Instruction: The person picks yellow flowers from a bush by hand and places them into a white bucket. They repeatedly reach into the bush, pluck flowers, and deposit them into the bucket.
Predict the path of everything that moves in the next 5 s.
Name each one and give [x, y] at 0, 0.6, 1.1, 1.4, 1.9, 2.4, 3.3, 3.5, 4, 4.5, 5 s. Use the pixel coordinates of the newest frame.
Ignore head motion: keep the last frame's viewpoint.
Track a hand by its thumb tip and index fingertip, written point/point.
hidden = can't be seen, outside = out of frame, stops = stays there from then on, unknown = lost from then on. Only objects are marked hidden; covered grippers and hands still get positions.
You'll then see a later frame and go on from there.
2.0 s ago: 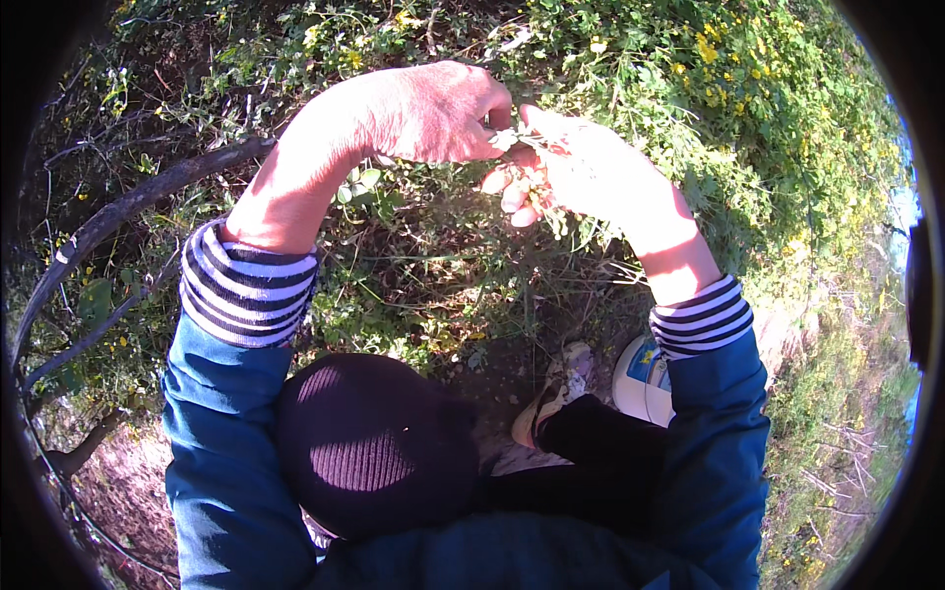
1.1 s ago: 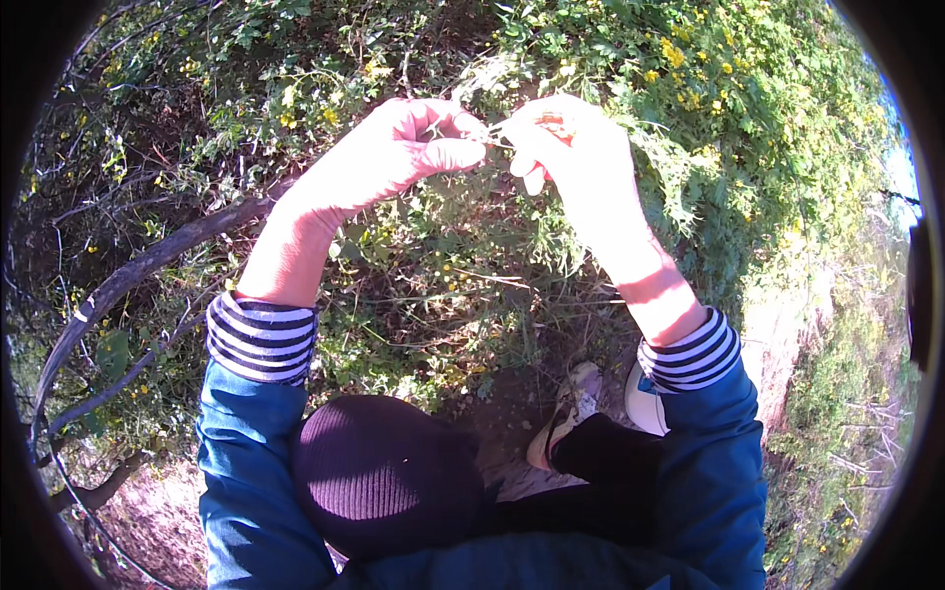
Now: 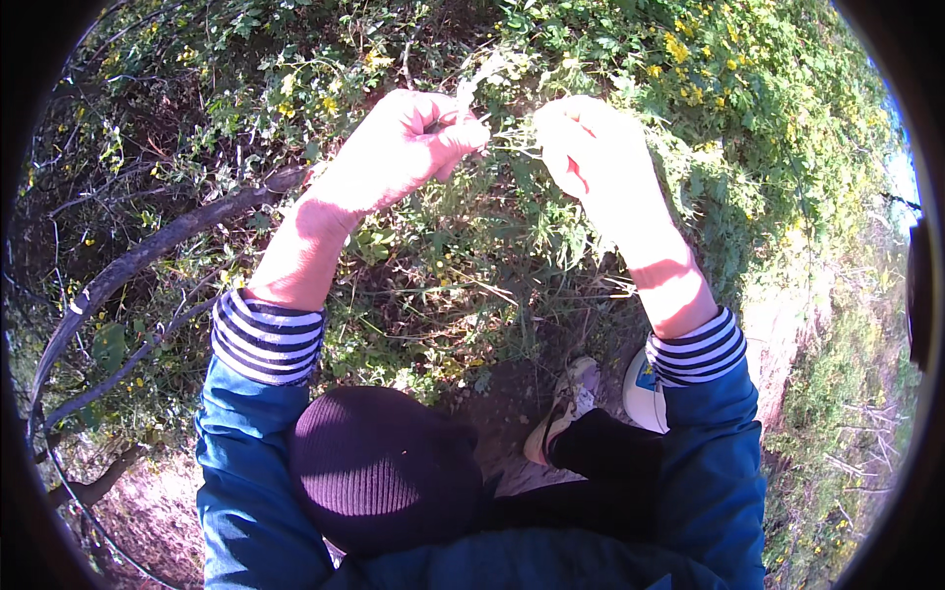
handful of yellow flowers: [573, 159] [494, 276] [450, 288] [526, 250] [555, 199] [534, 210] [541, 203] [548, 206] [568, 206] [522, 227] [553, 211]
leafy green sprig: [502, 139] [493, 92] [486, 81] [458, 119] [500, 154] [495, 160] [492, 180] [499, 182] [494, 183] [484, 186] [471, 189]
left hand: [487, 136]/[474, 154] [483, 95]/[451, 134] [463, 81]/[456, 116] [465, 156]/[413, 177] [505, 185]/[499, 183] [500, 188]/[490, 199] [486, 218]/[470, 223] [492, 212]/[475, 224] [487, 213]/[469, 222] [474, 212]/[466, 223] [458, 227]/[446, 236]
right hand: [546, 122]/[535, 128] [489, 234]/[472, 275] [454, 240]/[429, 279] [512, 228]/[512, 255] [543, 171]/[546, 205] [511, 176]/[509, 193] [516, 197]/[509, 201] [524, 198]/[517, 200] [546, 182]/[539, 182] [503, 221]/[497, 224] [573, 176]/[555, 195]

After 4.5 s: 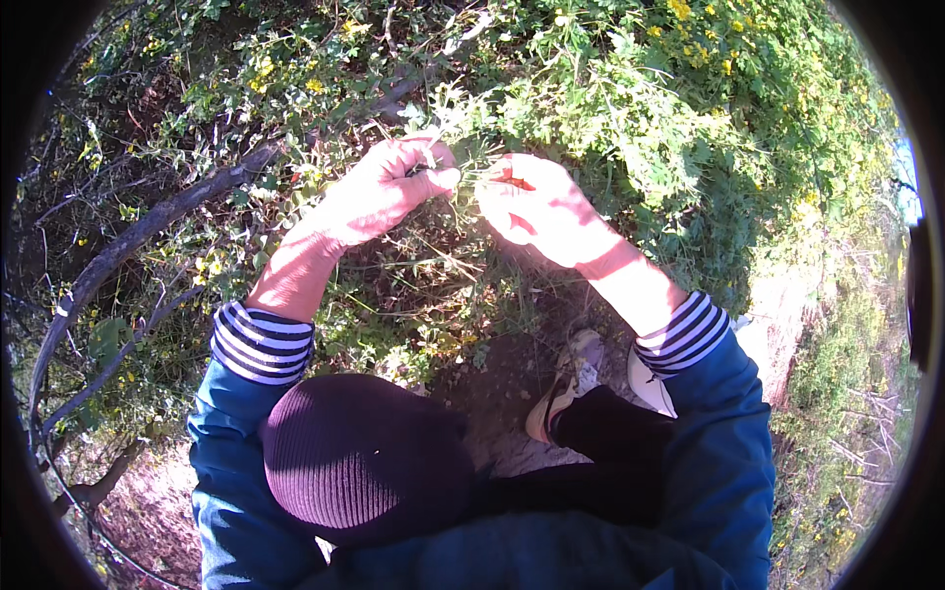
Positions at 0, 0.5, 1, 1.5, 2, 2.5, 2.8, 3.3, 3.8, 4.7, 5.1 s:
handful of yellow flowers: [514, 192] [548, 174] [524, 154] hidden hidden hidden hidden hidden hidden hidden hidden
leafy green sprig: [470, 147] [457, 153] [448, 145] [481, 154] [540, 162] [490, 161] [494, 165] hidden hidden hidden hidden
left hand: [459, 177]/[451, 189] [443, 194]/[431, 203] [444, 195]/[433, 204] [467, 203]/[457, 198] [541, 170]/[552, 157] [498, 160]/[496, 177] [486, 167]/[485, 161] [525, 189]/[536, 163] [515, 214]/[501, 101] [314, 423]/[335, 425] [242, 307]/[214, 308]
right hand: [493, 185]/[486, 189] [569, 137]/[550, 157] [501, 133]/[521, 96] [540, 135]/[531, 128] [558, 169]/[543, 179] [601, 168]/[588, 144] [758, 318]/[746, 324] [755, 270]/[768, 288] [505, 103]/[527, 119] [448, 92]/[479, 117] [519, 114]/[536, 138]

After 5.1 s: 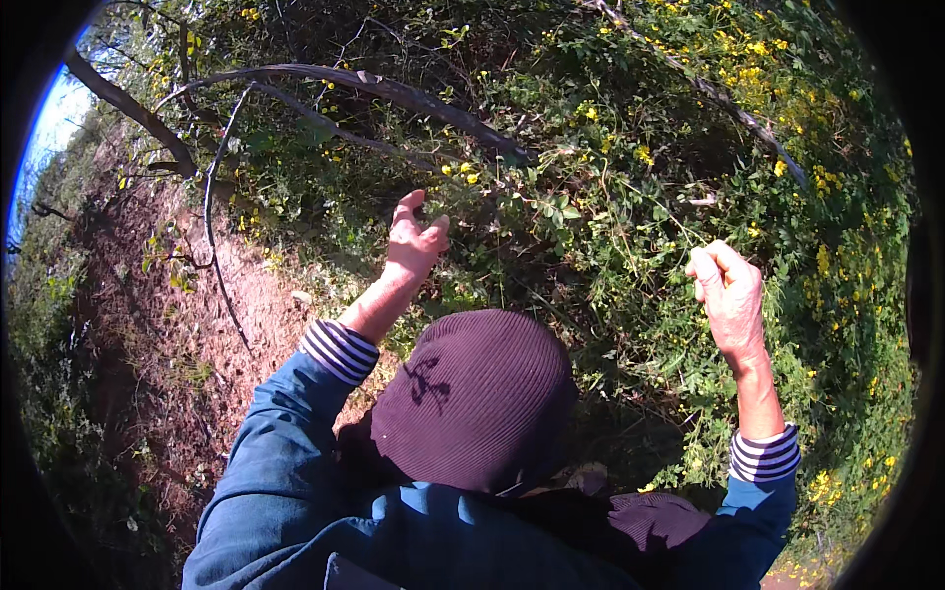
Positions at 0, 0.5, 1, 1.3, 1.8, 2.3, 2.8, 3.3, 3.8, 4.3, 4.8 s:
handful of yellow flowers: hidden hidden [495, 258] [519, 262] [551, 239] [587, 213] [527, 274] [506, 273] [521, 266] [538, 260] hidden
left hand: [445, 217]/[421, 199] [452, 255]/[451, 249] [457, 252]/[459, 236] [490, 276]/[492, 263] [494, 275]/[490, 266] [407, 265]/[383, 222] [385, 219]/[392, 216] [463, 270]/[464, 264] [470, 290]/[470, 284] [454, 240]/[452, 239] [489, 281]/[484, 267]
right hand: [696, 251]/[695, 273] [579, 304]/[584, 308] [479, 259]/[482, 247] [501, 263]/[504, 252] [512, 258]/[506, 252] [594, 184]/[580, 189] [512, 242]/[505, 260] [511, 216]/[483, 266] [492, 288]/[501, 313] [540, 230]/[525, 267] [472, 259]/[490, 295]

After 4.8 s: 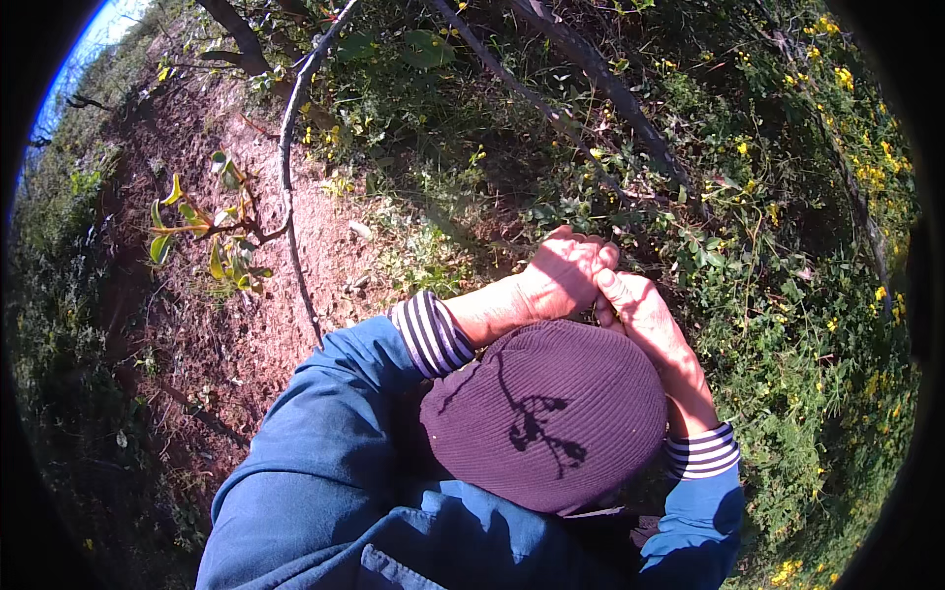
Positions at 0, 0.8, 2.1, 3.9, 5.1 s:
left hand: [599, 287]/[598, 270] [586, 260]/[593, 237] [856, 381]/[884, 353] [861, 402]/[849, 405] [824, 385]/[833, 383]
right hand: [604, 268]/[604, 309] [688, 321]/[668, 354] unknown

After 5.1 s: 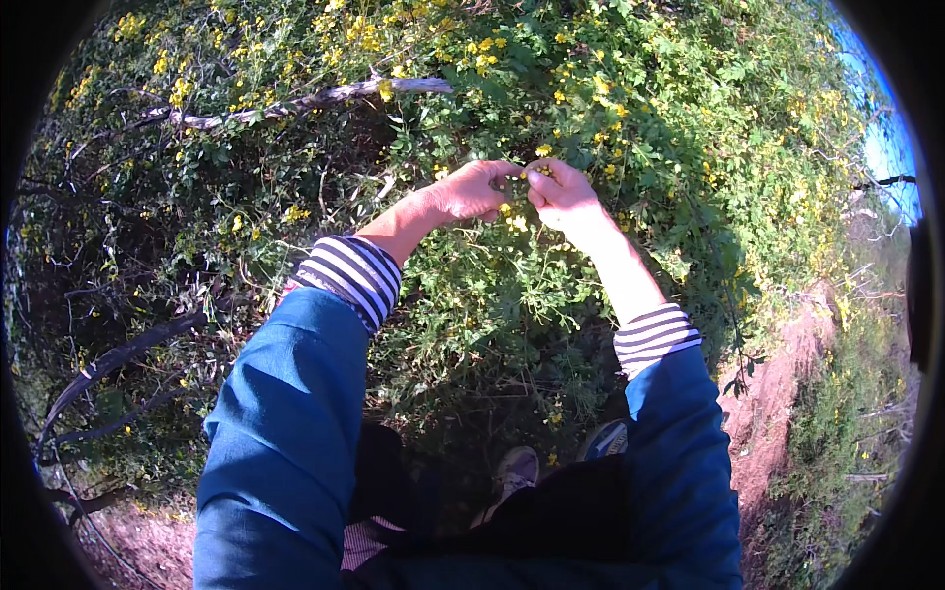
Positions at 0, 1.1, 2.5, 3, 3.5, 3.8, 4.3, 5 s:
handful of yellow flowers: hidden [570, 177] [527, 186] [570, 174] [567, 177] hidden hidden hidden
left hand: [513, 200]/[524, 181] [537, 183]/[531, 188] [493, 155]/[501, 156] [542, 188]/[546, 196] [538, 195]/[534, 207] [501, 178]/[500, 195] [492, 151]/[499, 149] [480, 107]/[506, 148]
right hand: [529, 175]/[522, 177] [543, 169]/[546, 176] [516, 195]/[523, 186] [554, 168]/[544, 178] [541, 175]/[544, 183] [630, 150]/[620, 156] [721, 423]/[715, 427] [529, 174]/[513, 196]

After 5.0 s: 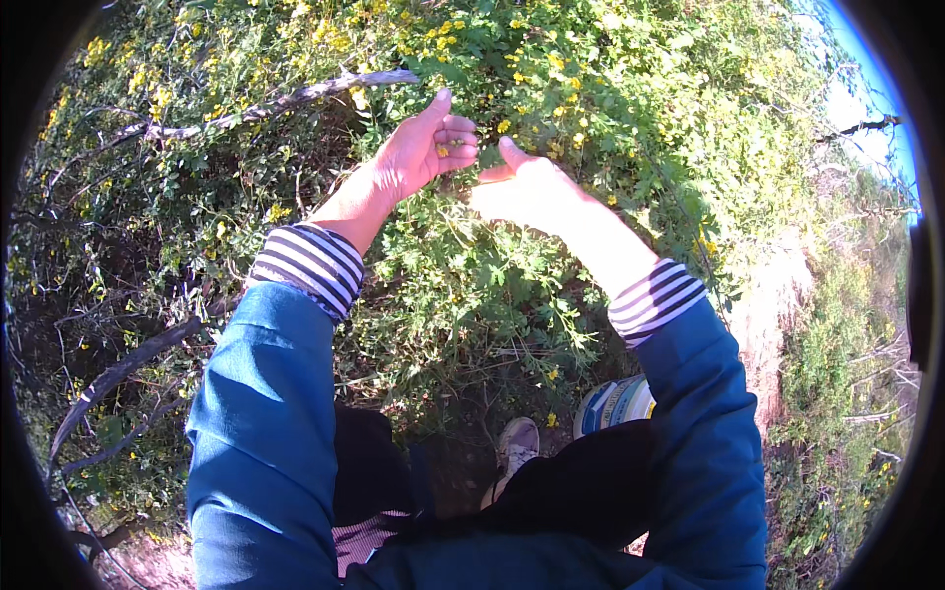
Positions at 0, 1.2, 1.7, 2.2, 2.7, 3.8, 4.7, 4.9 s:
handful of yellow flowers: hidden hidden [535, 132] [449, 146] [446, 172] [411, 226] [314, 180] [274, 189]
left hand: [445, 92]/[472, 128] [483, 162]/[482, 175] [451, 131]/[445, 143] [376, 94]/[380, 105] [430, 131]/[426, 154] [226, 83]/[212, 83] [237, 134]/[236, 118] [215, 138]/[212, 124]
right hand: [496, 149]/[482, 173] [475, 175]/[462, 189] [537, 104]/[524, 119] [445, 115]/[424, 129] [439, 145]/[431, 158] [390, 175]/[404, 210] [298, 149]/[288, 169] [251, 157]/[243, 190]

